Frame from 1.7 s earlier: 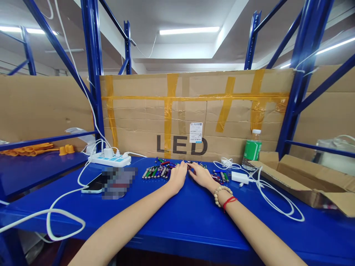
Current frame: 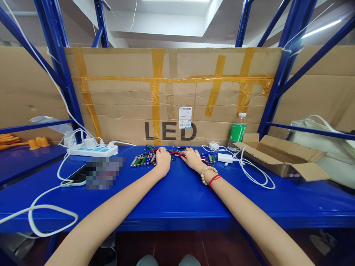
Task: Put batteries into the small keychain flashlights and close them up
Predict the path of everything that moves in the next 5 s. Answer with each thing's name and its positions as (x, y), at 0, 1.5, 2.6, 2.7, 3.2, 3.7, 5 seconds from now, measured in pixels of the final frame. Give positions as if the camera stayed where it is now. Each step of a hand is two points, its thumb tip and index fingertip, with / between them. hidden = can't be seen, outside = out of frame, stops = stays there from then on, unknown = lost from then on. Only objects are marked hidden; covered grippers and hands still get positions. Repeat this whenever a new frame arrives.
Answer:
red keychain flashlight: (180, 154) (187, 145) (177, 152) (181, 157) (183, 162) (178, 155) (177, 156)
left hand: (166, 154)/(169, 154) (175, 157)/(178, 153) (179, 151)/(178, 152) (183, 156)/(180, 158) (186, 162)/(183, 166) (181, 156)/(177, 157) (180, 157)/(178, 158)
right hand: (181, 155)/(181, 156) (185, 145)/(186, 147) (178, 157)/(179, 149) (180, 157)/(180, 149) (179, 156)/(180, 152) (181, 152)/(180, 146) (178, 152)/(178, 145)

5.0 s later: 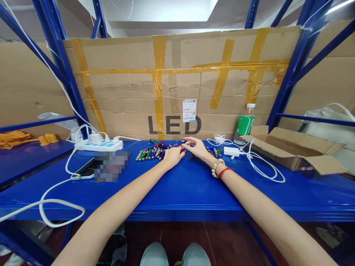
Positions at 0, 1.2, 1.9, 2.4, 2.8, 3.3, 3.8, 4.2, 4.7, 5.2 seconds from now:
right hand: (183, 145)/(182, 139) (181, 151)/(181, 147) (185, 150)/(186, 152) (185, 150)/(185, 152) (186, 149)/(186, 151) (187, 141)/(185, 143) (183, 144)/(181, 144) (182, 145)/(182, 146) (186, 149)/(186, 148) (187, 148)/(187, 148)

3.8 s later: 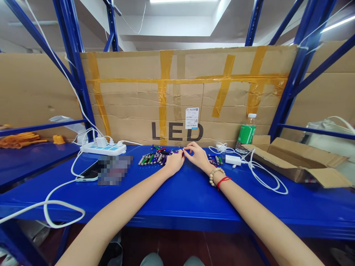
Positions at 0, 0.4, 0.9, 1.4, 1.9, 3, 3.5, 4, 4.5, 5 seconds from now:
right hand: (185, 151)/(183, 150) (184, 152)/(184, 153) (188, 156)/(188, 155) (189, 154)/(189, 155) (186, 149)/(186, 149) (204, 152)/(206, 156) (200, 158)/(201, 158) (200, 158)/(200, 158) (199, 158)/(201, 157) (198, 156)/(196, 154)

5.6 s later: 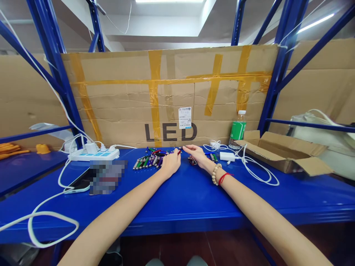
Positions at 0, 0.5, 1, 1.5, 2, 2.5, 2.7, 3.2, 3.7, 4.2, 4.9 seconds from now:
left hand: (180, 153)/(178, 153) (181, 155)/(183, 153) (182, 153)/(183, 152) (182, 154)/(183, 154) (182, 155)/(182, 155) (181, 156)/(182, 155) (183, 157)/(185, 157) (186, 156)/(188, 158) (185, 157)/(188, 159) (185, 157)/(184, 159) (185, 156)/(184, 158)
right hand: (182, 148)/(184, 148) (182, 151)/(182, 151) (180, 151)/(180, 153) (187, 163)/(188, 162) (181, 153)/(181, 153) (183, 155)/(182, 155) (183, 156)/(183, 156) (186, 158)/(187, 157) (187, 158)/(189, 158) (186, 158)/(188, 158) (185, 155)/(187, 157)

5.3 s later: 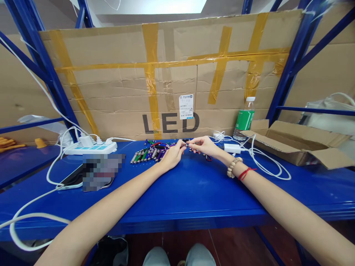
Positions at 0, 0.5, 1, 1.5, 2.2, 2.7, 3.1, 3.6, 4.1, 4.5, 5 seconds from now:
right hand: (188, 145)/(185, 145) (188, 150)/(189, 151) (187, 149)/(191, 152) (186, 148)/(190, 151) (187, 146)/(186, 144) (188, 151)/(188, 150) (187, 152)/(191, 153) (184, 148)/(191, 152) (184, 146)/(190, 150) (186, 146)/(186, 147) (188, 149)/(191, 150)

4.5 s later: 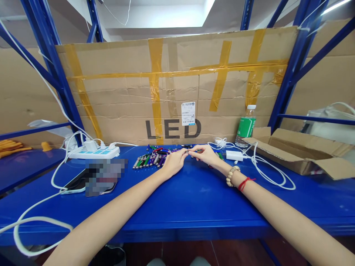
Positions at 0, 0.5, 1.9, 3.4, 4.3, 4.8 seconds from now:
right hand: (188, 153)/(188, 153) (190, 155)/(192, 157) stops

